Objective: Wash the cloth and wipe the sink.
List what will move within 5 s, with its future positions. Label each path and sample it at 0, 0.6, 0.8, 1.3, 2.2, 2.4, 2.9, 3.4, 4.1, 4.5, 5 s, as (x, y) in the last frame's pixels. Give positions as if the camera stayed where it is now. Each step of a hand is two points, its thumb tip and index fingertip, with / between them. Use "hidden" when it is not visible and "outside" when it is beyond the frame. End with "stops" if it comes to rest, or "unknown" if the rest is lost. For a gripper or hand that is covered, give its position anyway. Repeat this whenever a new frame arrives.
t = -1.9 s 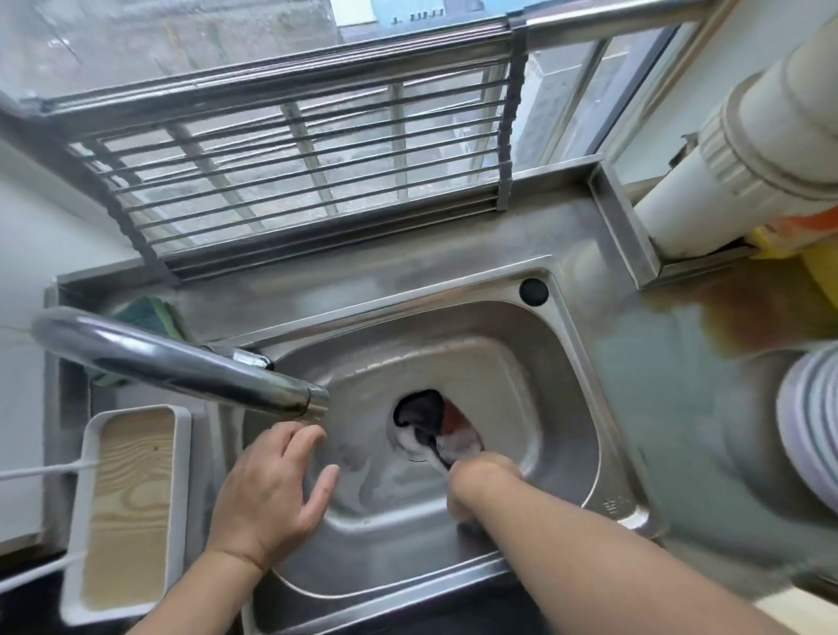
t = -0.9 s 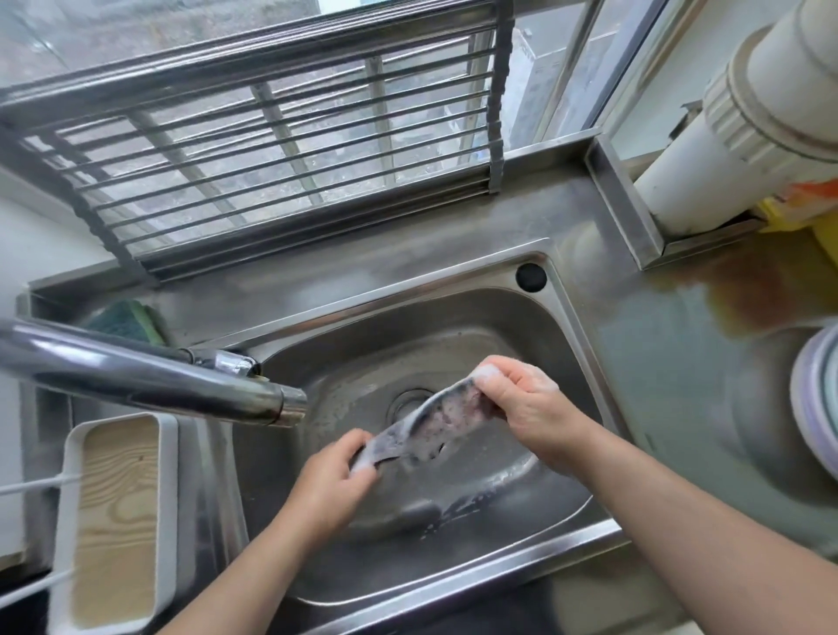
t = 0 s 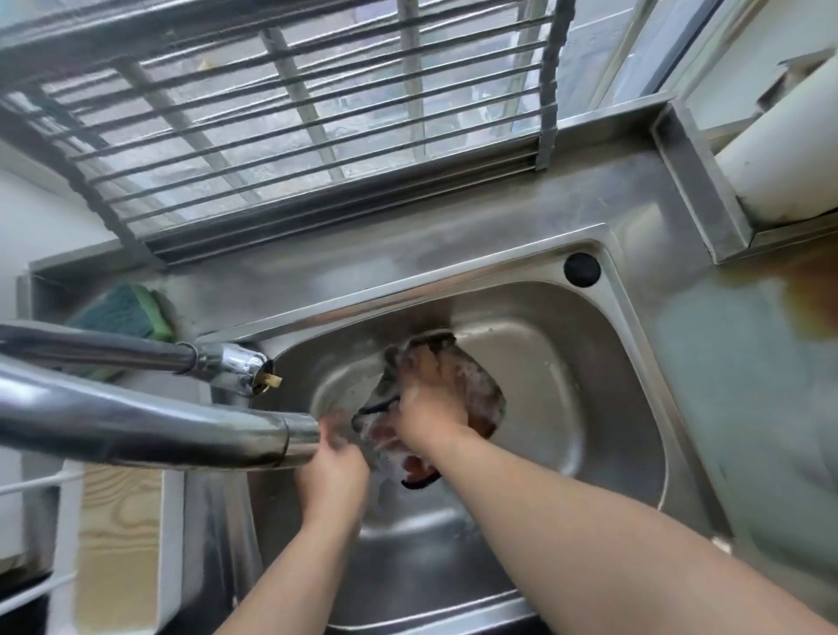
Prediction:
red and grey cloth with black trim: (432, 408) (434, 450) (451, 438) (480, 461) (481, 378) (468, 413) (453, 423) (467, 454) (447, 431) (440, 437) (483, 450)
left hand: (337, 443)/(342, 412) (349, 432)/(344, 409) (364, 437)/(359, 411) (375, 445)/(383, 425) (469, 461)/(450, 468) (476, 436)/(461, 460) (443, 457)/(442, 449) (464, 461)/(470, 411) (441, 437)/(438, 421) (425, 457)/(442, 439) (439, 448)/(452, 402)
right hand: (401, 408)/(411, 350) (460, 504)/(459, 505) (502, 461)/(486, 457) (441, 531)/(452, 509) (508, 317)/(481, 314) (451, 351)/(444, 383) (455, 377)/(429, 421) (458, 477)/(452, 464) (449, 435)/(435, 406) (425, 454)/(424, 409) (455, 456)/(469, 443)

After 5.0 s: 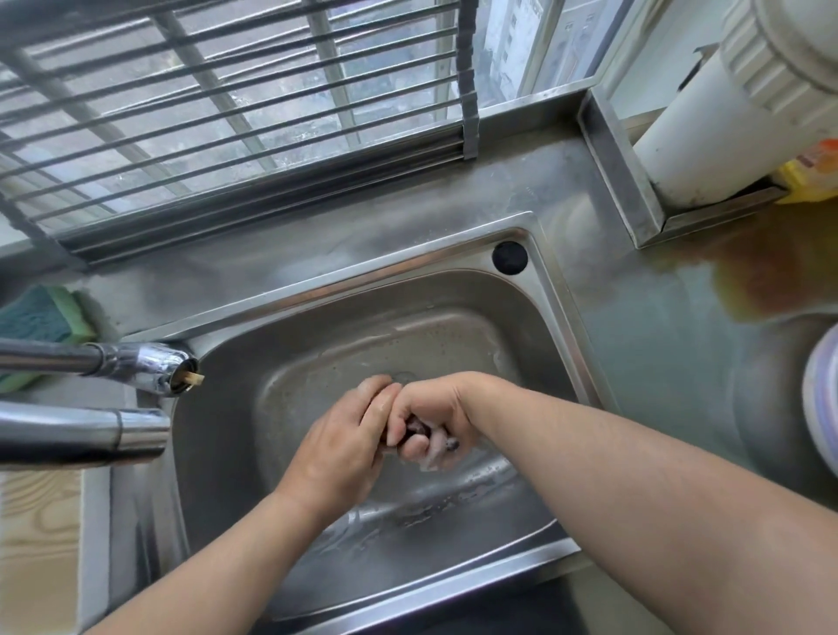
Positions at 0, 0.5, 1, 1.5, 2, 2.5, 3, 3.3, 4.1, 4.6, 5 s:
red and grey cloth with black trim: (423, 439) (389, 429) (376, 432) (370, 402) (406, 364) (406, 421) (400, 385) (429, 367) (496, 336) (488, 477) (468, 394)
left hand: (381, 439)/(394, 393) (381, 415)/(379, 400) (362, 422)/(365, 421) (378, 436)/(381, 389) (403, 391)/(396, 372) (399, 389)/(403, 390) (397, 379)/(419, 343) (409, 431)/(449, 369) (394, 349)/(399, 343) (474, 415)/(487, 431) (413, 344)/(418, 334)
right hand: (395, 446)/(405, 433) (392, 439)/(395, 441) (380, 426)/(367, 395) (366, 424)/(378, 376) (425, 360)/(419, 379) (436, 351)/(425, 365) (450, 348)/(429, 353) (466, 358)/(418, 343) unknown

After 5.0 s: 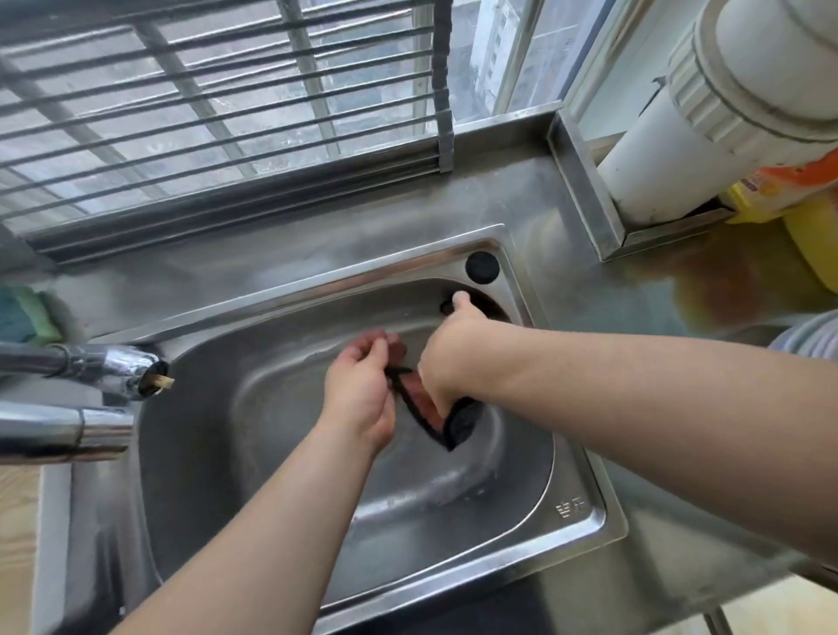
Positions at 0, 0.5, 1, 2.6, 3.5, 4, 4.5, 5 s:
red and grey cloth with black trim: (441, 399) (464, 396) (363, 517) (227, 515) (366, 342) (342, 351) (276, 547) (472, 437)
left hand: (388, 350)/(393, 341) (410, 403)/(426, 390) (327, 506)/(345, 510) (227, 414)/(258, 407) (242, 404)/(267, 398) (247, 405)/(273, 393) (241, 407)/(265, 397) (324, 410)/(341, 411)
right hand: (440, 408)/(435, 371) (514, 415)/(489, 403) (371, 508)/(381, 498) (290, 431)/(308, 421) (383, 313)/(388, 314) (380, 317)/(391, 325) (278, 546)/(274, 555) (451, 457)/(451, 415)

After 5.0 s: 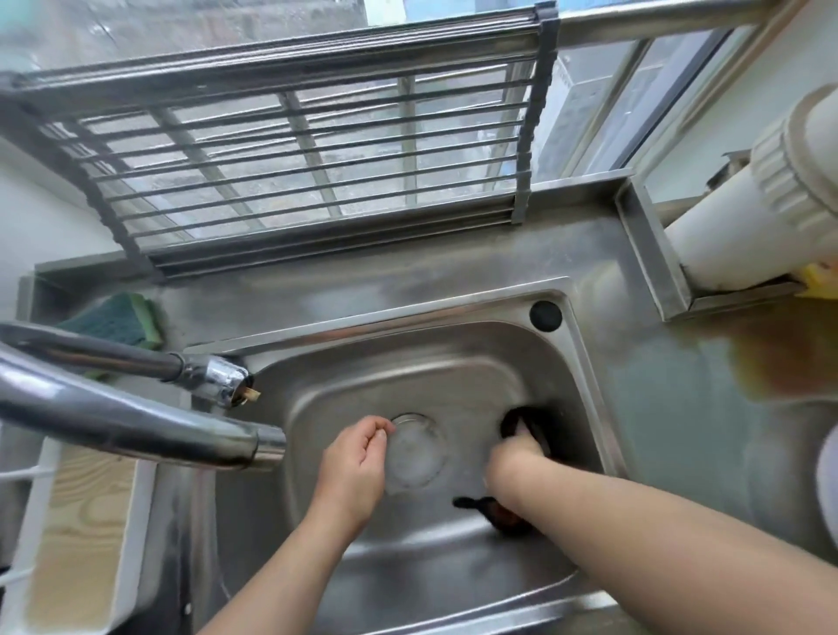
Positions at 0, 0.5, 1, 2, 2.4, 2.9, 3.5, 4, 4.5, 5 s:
red and grey cloth with black trim: (513, 478) (481, 408) (374, 526) (398, 389) (469, 463) (377, 474) (428, 474) (431, 486) (467, 524) (526, 510)
left hand: (378, 435)/(396, 438) (370, 440)/(390, 443) (352, 437)/(370, 435) (310, 446)/(327, 436) (323, 434)/(344, 428) (333, 463)/(336, 448) (401, 433)/(419, 447) (384, 453)/(391, 429) (385, 543)/(401, 501) (362, 557)/(414, 538)
right hand: (492, 497)/(491, 452) (477, 430)/(477, 427) (387, 529)/(390, 521) (414, 378)/(416, 374) (470, 476)/(473, 471) (352, 482)/(336, 473) (422, 455)/(399, 466) (488, 475)/(476, 468) (549, 446)/(522, 454) (637, 462)/(675, 437)

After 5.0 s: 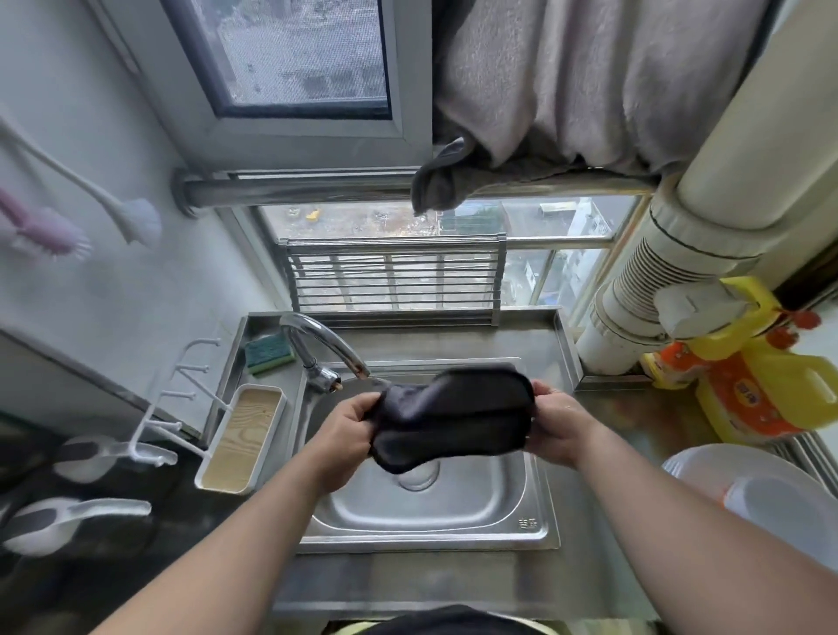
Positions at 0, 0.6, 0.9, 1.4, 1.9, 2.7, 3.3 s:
red and grey cloth with black trim: (453, 416) (438, 411) (429, 420) (449, 428) (423, 420) (528, 342) (529, 333)
left hand: (387, 425)/(409, 408) (360, 446)/(376, 437) (367, 442)/(351, 412) (428, 430)/(442, 397) (417, 390)/(443, 409) (522, 362)/(514, 339) (427, 475)/(428, 473)
right hand: (507, 415)/(513, 395) (503, 406)/(493, 394) (488, 400)/(484, 383) (436, 388)/(431, 394) (421, 420)/(408, 414) (548, 352)/(541, 338) (507, 366)/(523, 341)

